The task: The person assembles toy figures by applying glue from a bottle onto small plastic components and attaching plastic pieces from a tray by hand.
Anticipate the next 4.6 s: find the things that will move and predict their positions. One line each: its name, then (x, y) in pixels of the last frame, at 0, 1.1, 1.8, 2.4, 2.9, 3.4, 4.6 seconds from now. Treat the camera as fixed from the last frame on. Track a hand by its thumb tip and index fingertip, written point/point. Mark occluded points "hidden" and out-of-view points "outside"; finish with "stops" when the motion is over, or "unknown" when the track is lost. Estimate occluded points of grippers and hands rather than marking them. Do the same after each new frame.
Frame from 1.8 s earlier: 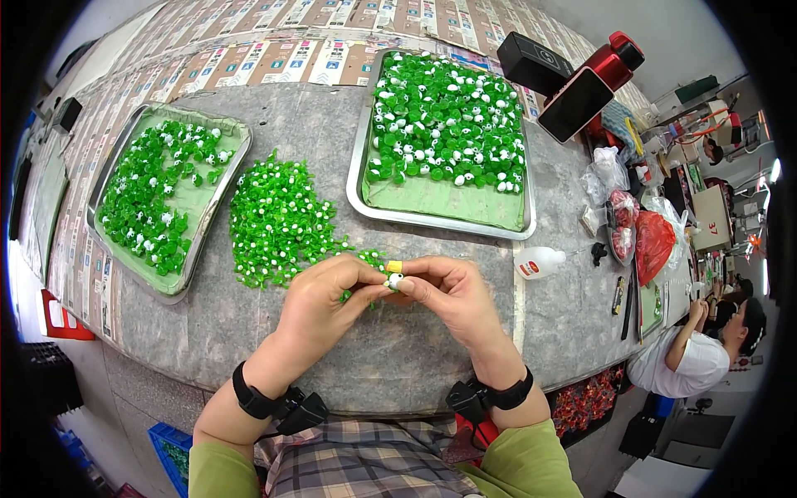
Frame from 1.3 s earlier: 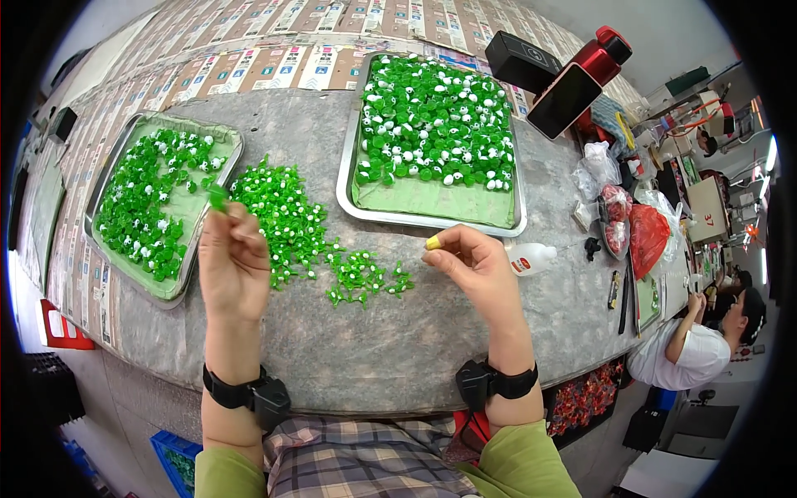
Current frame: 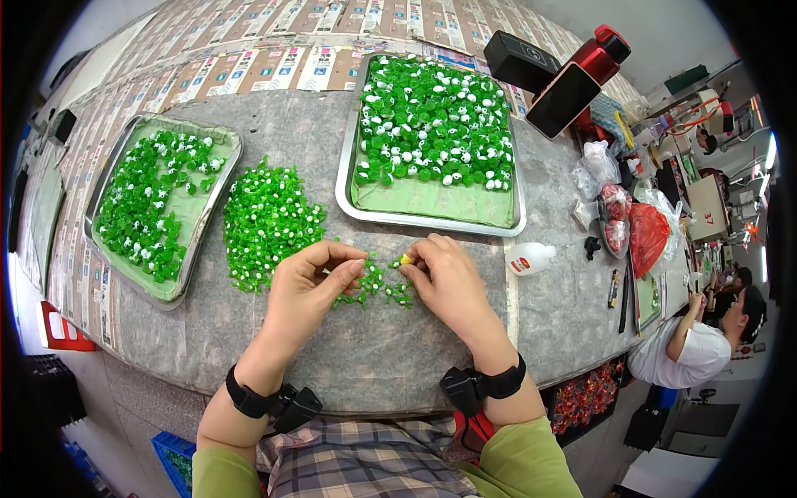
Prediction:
white glue bottle: (529, 259) (554, 239) (475, 287) (478, 284) (483, 284) (470, 285) (526, 260)
small green and white plastic component: (396, 263) (366, 269) (363, 271) (364, 270) (362, 268) (363, 263) (361, 254)
right hand: (409, 268)/(416, 260) (530, 248)/(542, 221) (459, 311)/(496, 268) (458, 305)/(491, 265) (471, 303)/(502, 266) (452, 301)/(483, 267) (401, 185)/(409, 176)

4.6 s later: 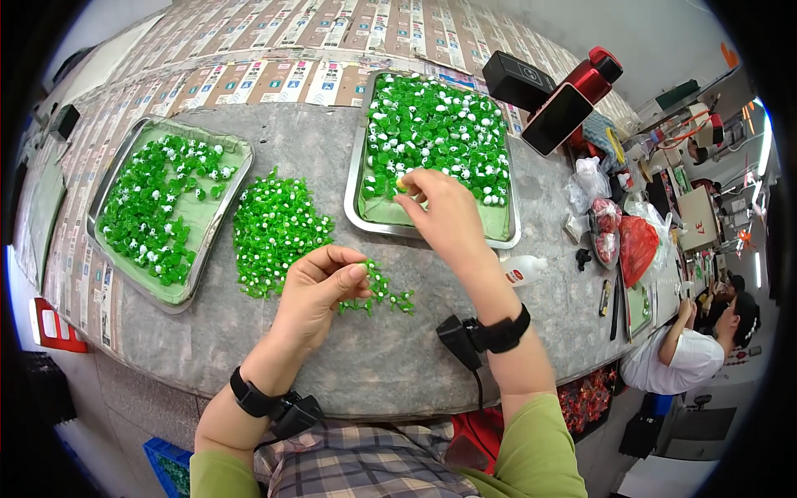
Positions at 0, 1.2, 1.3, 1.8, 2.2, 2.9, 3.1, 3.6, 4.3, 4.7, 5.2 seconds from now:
small green and white plastic component: (367, 263) (383, 296) (382, 294) (398, 302) (379, 280) (379, 287) (381, 289) (376, 279) hidden hidden hidden
white ball toy piece with green base: (401, 189) (391, 281) (389, 285) (395, 285) (400, 279) (389, 285) (390, 287) (387, 276) hidden hidden hidden
small green and white plastic component: hidden hidden hidden hidden hidden hidden hidden hidden (396, 290) (378, 278) (379, 276)
left hand: (358, 266)/(361, 259) (374, 292)/(380, 289) (373, 292)/(378, 287) (386, 308)/(390, 296) (369, 281)/(369, 275) (373, 291)/(371, 283) (376, 296)/(372, 286) (373, 285)/(367, 278) (382, 290)/(379, 278) (375, 285)/(375, 278) (370, 279)/(374, 271)
right hand: (404, 199)/(411, 190) (403, 288)/(395, 268) (403, 289)/(395, 272) (404, 290)/(394, 271) (412, 286)/(406, 266) (399, 289)/(394, 275) (398, 289)/(388, 271) (408, 280)/(396, 273) (411, 293)/(414, 280) (521, 267)/(536, 253) (513, 272)/(525, 252)

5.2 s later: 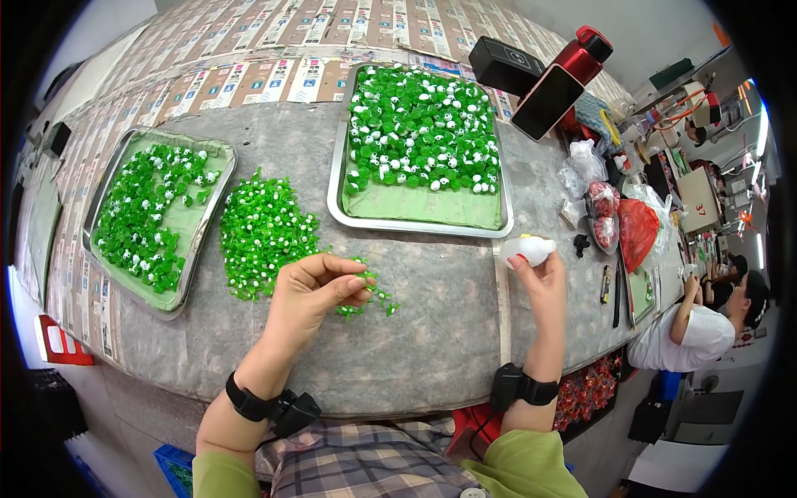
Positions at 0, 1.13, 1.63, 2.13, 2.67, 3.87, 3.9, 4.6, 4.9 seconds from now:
white glue bottle: (527, 250) (452, 289) (459, 281) (458, 286) (517, 237) (519, 262) stops
small green and white plastic component: (366, 274) (357, 279) (357, 277) (356, 270) (353, 267) (346, 262) (350, 262) (370, 291) (376, 299)
white ball toy piece with green base: hidden hidden hidden hidden hidden (360, 184) (369, 190) (377, 282) (381, 286)
left hand: (357, 277)/(361, 268) (348, 276)/(350, 274) (347, 274)/(351, 277) (346, 272)/(347, 264) (345, 271)/(347, 262) (338, 265)/(343, 258) (337, 266)/(342, 258) (364, 294)/(365, 282) (369, 304)/(371, 290)
right hand: (509, 262)/(521, 242) (426, 313)/(470, 270) (437, 301)/(477, 262) (441, 304)/(474, 268) (517, 254)/(531, 232) (370, 196)/(370, 179) (373, 206)/(373, 187) (391, 288)/(382, 261) (392, 283)/(379, 272)

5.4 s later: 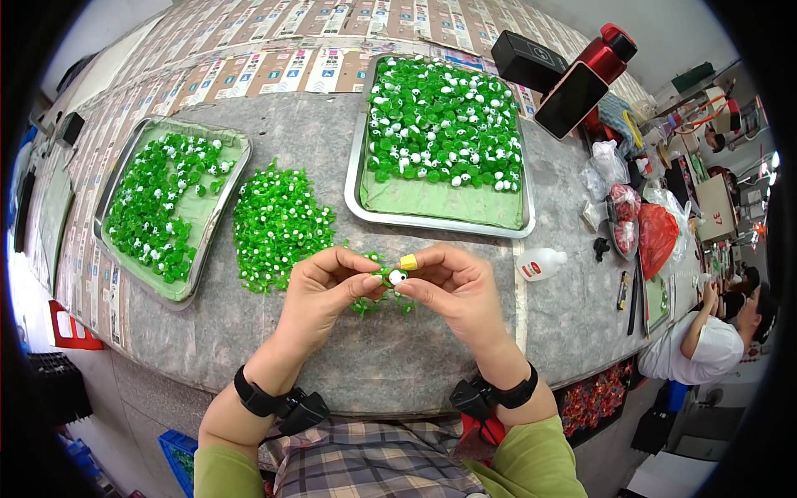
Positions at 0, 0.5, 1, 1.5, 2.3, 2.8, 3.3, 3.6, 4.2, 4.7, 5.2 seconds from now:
white glue bottle: (540, 264) (540, 264) (540, 264) (540, 264) (540, 264) (551, 246) (491, 283) (477, 286) (483, 280) (485, 284) (481, 277)
small green and white plastic component: hidden hidden hidden (406, 304) (375, 268) (375, 271) (371, 271) (371, 270) (370, 269) (370, 262) (372, 262)
left hand: (371, 277)/(373, 268) (379, 289)/(376, 280) (379, 286)/(372, 280) (215, 209)/(243, 194) (372, 275)/(376, 265) (364, 272)/(368, 264) (361, 271)/(365, 266) unknown
right hand: (407, 288)/(407, 266) (405, 284)/(396, 266) (403, 279)/(391, 266) (408, 289)/(424, 282) (594, 249)/(608, 235) (533, 255)/(541, 230) (473, 307)/(513, 263) (454, 307)/(494, 265) (462, 300)/(500, 262) (469, 301)/(503, 265) (472, 287)/(503, 258)

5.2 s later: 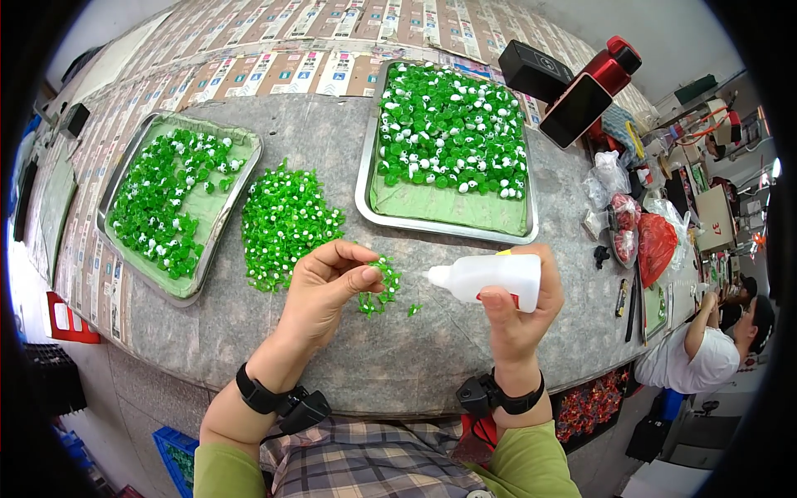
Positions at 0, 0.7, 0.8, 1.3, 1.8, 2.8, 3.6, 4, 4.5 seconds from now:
white glue bottle: (488, 280) (550, 267) (543, 270) stops
small green and white plastic component: (380, 265) (373, 259) (373, 259) (375, 259) (370, 253) hidden (387, 276) (394, 290) (393, 293)
white ball toy piece with green base: hidden hidden hidden hidden hidden hidden (415, 262) (405, 281) (405, 283)
right hand: (479, 290)/(509, 263) (547, 270)/(567, 252) (573, 257)/(598, 242) (493, 153)/(505, 146) (410, 153)/(422, 147) (490, 176)/(489, 167) (421, 271)/(427, 249) (413, 293)/(414, 268) (414, 288)/(405, 273)

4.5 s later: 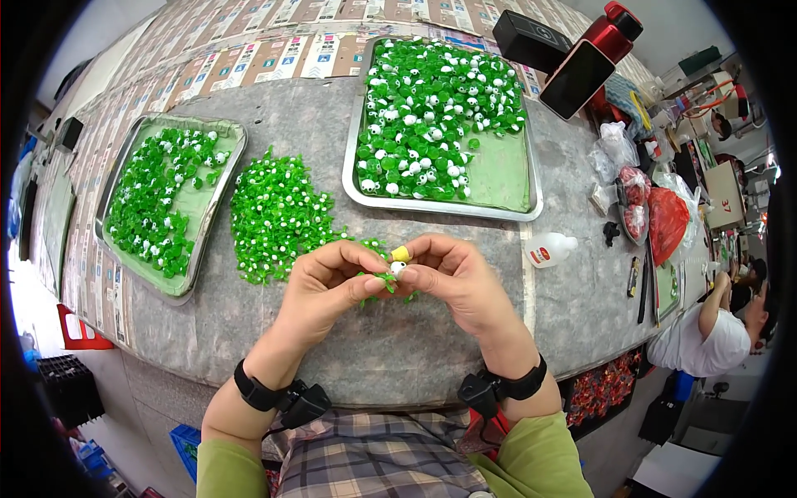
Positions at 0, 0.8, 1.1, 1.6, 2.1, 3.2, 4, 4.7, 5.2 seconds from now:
white glue bottle: (549, 249) (549, 249) (549, 249) (549, 249) (549, 249) (564, 233) (485, 275) (489, 269) (496, 272)
small green and white plastic component: (386, 279) (383, 273) (388, 277) (372, 258) hidden hidden hidden hidden hidden
white ball toy piece with green base: (397, 268) (394, 271) (398, 274) (384, 254) hidden hidden hidden hidden hidden
small green and white plastic component: hidden hidden hidden (407, 295) (405, 273) (376, 256) stops
left hand: (377, 281)/(378, 268) (379, 280)/(376, 268) (381, 285)/(376, 274) (360, 262)/(355, 253) (190, 210)/(206, 187) (359, 255)/(364, 248) unknown
right hand: (406, 273)/(397, 257) (402, 279)/(401, 260) (405, 279)/(392, 257) (412, 269)/(407, 255) (415, 284)/(418, 272) (544, 249)/(558, 219) (462, 303)/(508, 253) (475, 291)/(512, 253) (483, 288)/(516, 255)

